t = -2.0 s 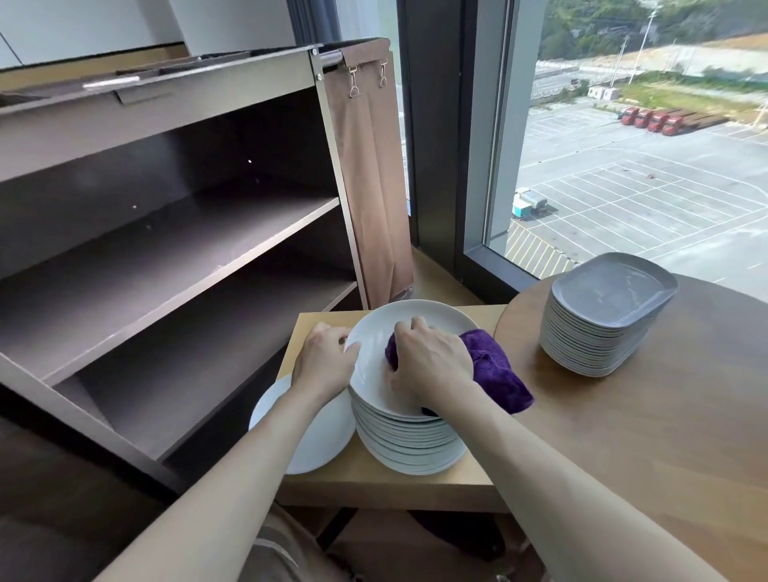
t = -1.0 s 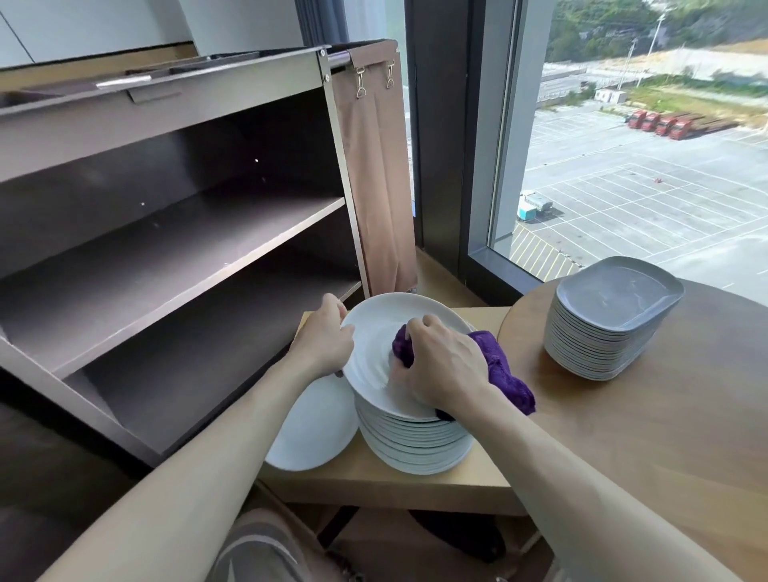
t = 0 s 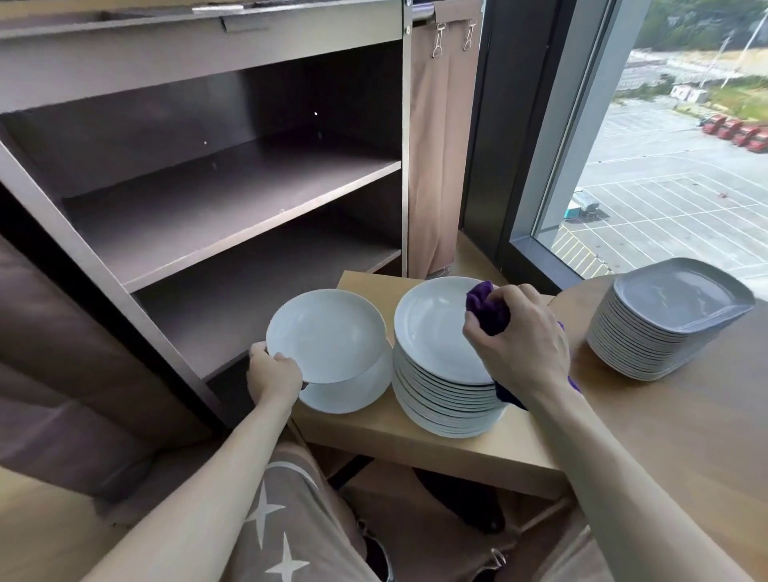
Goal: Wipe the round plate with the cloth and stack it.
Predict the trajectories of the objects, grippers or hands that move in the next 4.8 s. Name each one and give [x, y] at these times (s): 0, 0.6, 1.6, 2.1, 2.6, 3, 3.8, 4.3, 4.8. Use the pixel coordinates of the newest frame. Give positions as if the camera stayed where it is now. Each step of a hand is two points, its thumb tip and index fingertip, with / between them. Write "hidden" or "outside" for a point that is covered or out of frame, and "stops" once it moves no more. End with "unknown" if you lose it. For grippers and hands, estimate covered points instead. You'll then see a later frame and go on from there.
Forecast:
purple cloth: [488, 310] [518, 315] [558, 332] [523, 314] [544, 352] [555, 309] [508, 342] [572, 321] [528, 310]
round white plate: [326, 335] [332, 363] stops
left hand: [272, 356]/[272, 346] [290, 374]/[280, 370] [412, 303]/[405, 285] [401, 293]/[412, 286] [401, 293]/[413, 287] [402, 295]/[417, 288] [397, 301]/[414, 293] [400, 311]/[412, 285] [398, 313]/[408, 289]
right hand: [468, 312]/[486, 306] [495, 315]/[511, 312] [465, 315]/[478, 307] [433, 301]/[445, 290] [437, 355]/[437, 341] [471, 304]/[481, 297] [413, 325]/[412, 321] [483, 309]/[493, 314] [445, 295]/[440, 290]

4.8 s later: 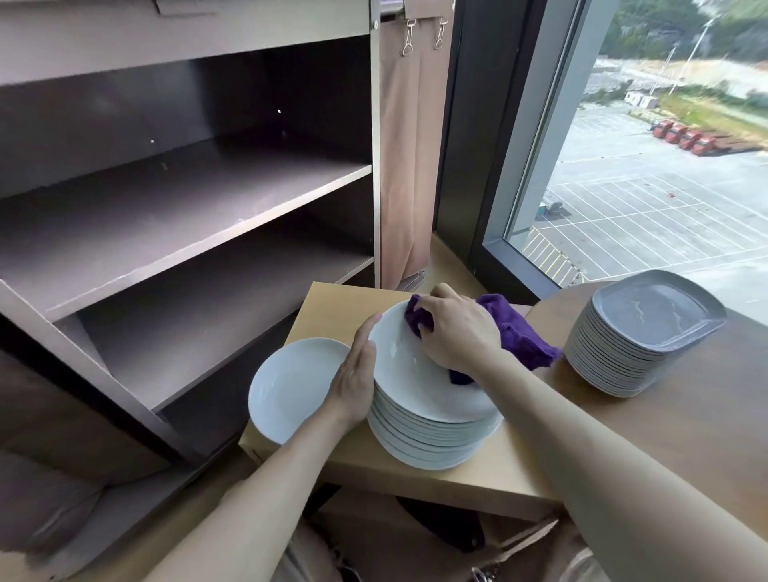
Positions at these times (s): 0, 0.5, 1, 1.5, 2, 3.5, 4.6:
purple cloth: [509, 331] [515, 371] [543, 342] [475, 351] [533, 385] [550, 391] [530, 359]
left hand: [371, 338]/[381, 311] [367, 334]/[374, 313] [368, 336]/[373, 312] [367, 335]/[381, 320] [365, 334]/[382, 316] [370, 331]/[389, 315] [367, 342]/[392, 292]
right hand: [421, 316]/[416, 309] [411, 378]/[412, 383] [448, 315]/[466, 317] [379, 318]/[393, 326] [419, 358]/[444, 377] [437, 361]/[458, 383] [458, 344]/[465, 353]

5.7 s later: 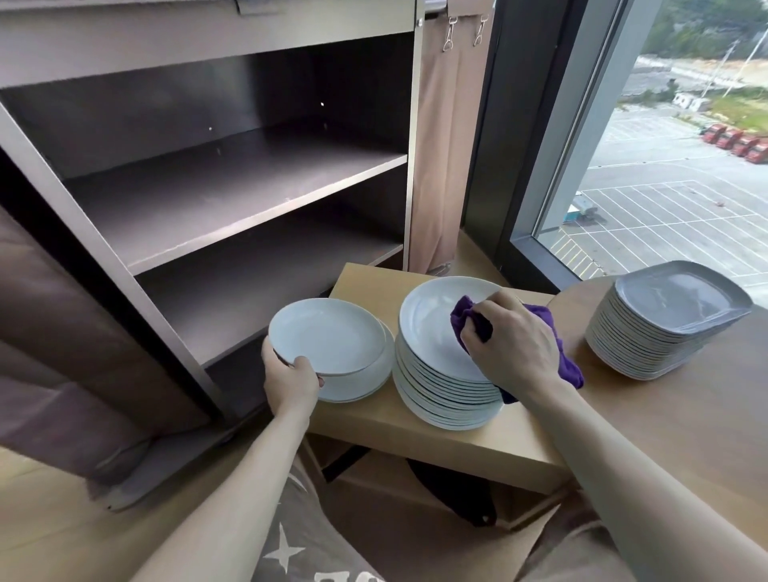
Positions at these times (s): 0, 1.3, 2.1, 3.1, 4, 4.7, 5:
purple cloth: [538, 334] [467, 341] [521, 321] [514, 354] [542, 357] [503, 333] [525, 315]
round white plate: [328, 336] [338, 349] stops
left hand: [295, 360]/[270, 332] [351, 326]/[344, 310] [405, 318]/[408, 293] [396, 314]/[403, 294] [405, 322]/[407, 296] stops
right hand: [471, 313]/[477, 320] [458, 346]/[455, 337] [429, 297]/[435, 289] [419, 324]/[423, 330] [473, 327]/[475, 323] [411, 314]/[415, 306] [440, 298]/[444, 290]

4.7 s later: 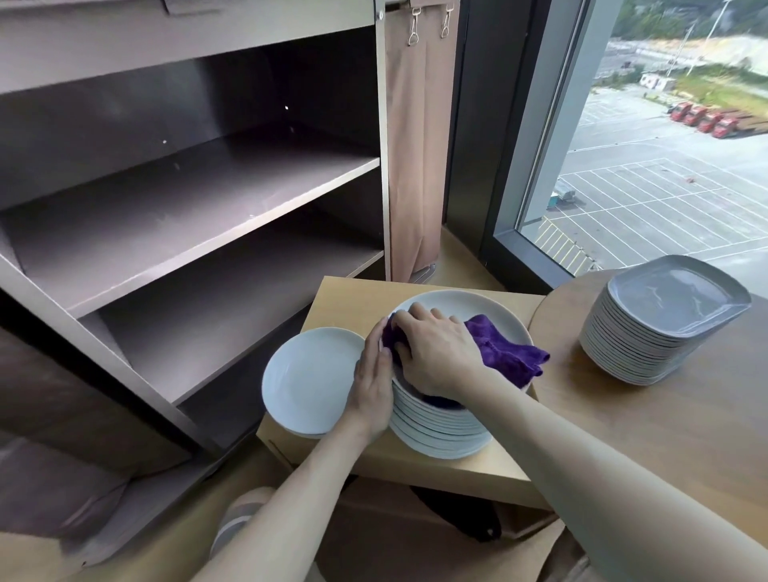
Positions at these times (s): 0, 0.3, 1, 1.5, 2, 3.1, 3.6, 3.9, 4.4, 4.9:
purple cloth: [494, 353] [516, 329] [523, 363] [504, 331] [563, 342] [514, 331] [530, 381] [509, 398] [506, 392] [505, 387]
left hand: [383, 345]/[385, 319] [383, 349]/[387, 319] [383, 347]/[386, 318] [384, 349]/[388, 318] [384, 348]/[385, 318] [386, 347]/[386, 317] [386, 348]/[383, 323] [390, 343]/[389, 319] [398, 342]/[397, 315] [387, 338]/[378, 301]
right hand: [393, 339]/[397, 328] [424, 317]/[428, 307] [423, 375]/[424, 373] [405, 316]/[413, 313] [461, 336]/[477, 330] [415, 310]/[423, 303] [461, 340]/[476, 339] [441, 368]/[455, 372] [409, 380]/[430, 365] [412, 372]/[436, 360]

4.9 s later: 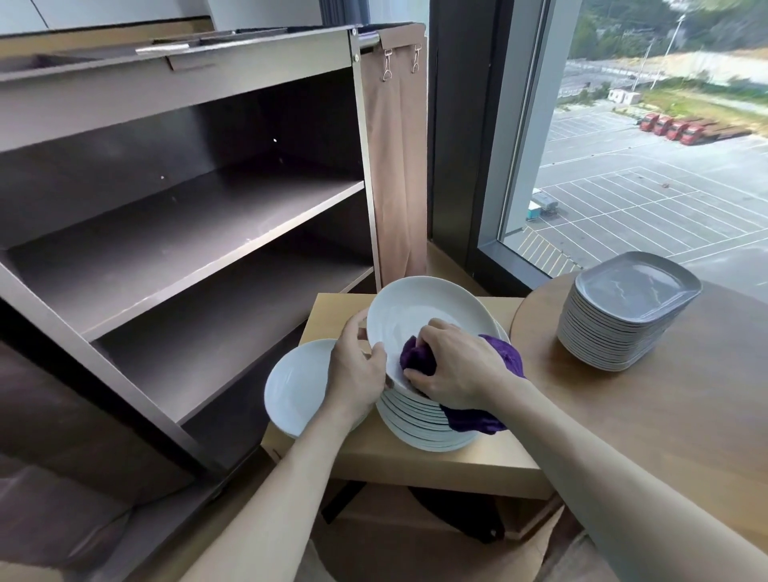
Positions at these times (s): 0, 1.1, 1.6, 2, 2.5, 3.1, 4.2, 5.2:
purple cloth: [486, 374] [453, 380] [453, 380] [432, 373] [433, 372] [439, 373] [511, 356] [483, 350]
round white plate: [432, 338] [312, 384] stops
left hand: [378, 339]/[368, 306] [280, 421]/[260, 394] [291, 417]/[263, 405] [305, 427]/[255, 401] [398, 348]/[376, 320] [396, 362]/[386, 319] [382, 350]/[384, 324] [385, 344]/[386, 322]
right hand: [403, 367]/[423, 356] [409, 355]/[430, 351] [410, 355]/[432, 353] [416, 383]/[417, 349] [426, 385]/[432, 365] [430, 383]/[442, 370] [456, 336]/[466, 327] [397, 333]/[402, 320]

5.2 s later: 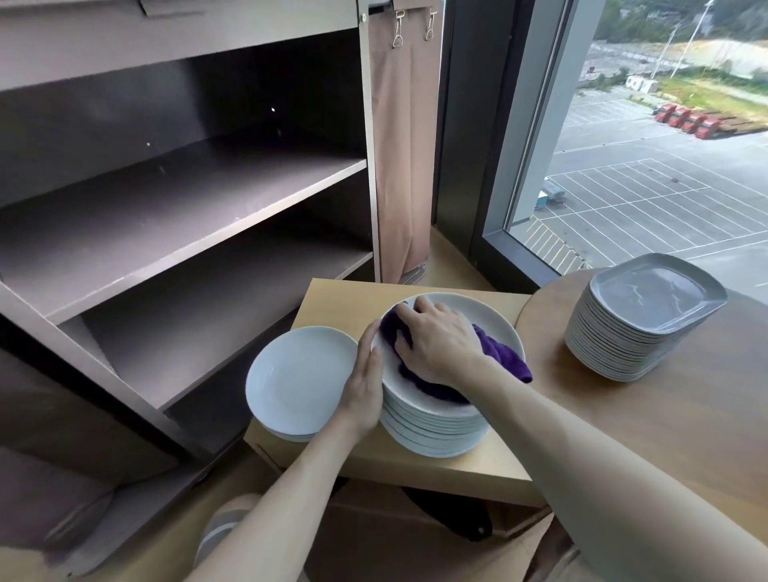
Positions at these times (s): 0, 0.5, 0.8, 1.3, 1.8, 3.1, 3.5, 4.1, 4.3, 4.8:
purple cloth: [486, 354] [489, 360] [472, 377] [479, 342] [471, 331] [527, 336] [476, 394] [467, 355] [482, 336] [465, 364]
left hand: [379, 343]/[381, 317] [378, 347]/[379, 319] [376, 343]/[378, 318] [375, 339]/[379, 319] [376, 346]/[380, 319] [387, 354]/[382, 317] [381, 354]/[379, 319] [393, 348]/[387, 318] [391, 373]/[384, 320] [390, 366]/[388, 327]
right hand: [393, 331]/[399, 316] [470, 345]/[459, 325] [452, 385]/[426, 370] [389, 348]/[391, 330] [441, 338]/[443, 308] [469, 340]/[465, 318] [441, 385]/[432, 362] [392, 341]/[400, 326] [420, 322]/[429, 311] [430, 361]/[452, 347]

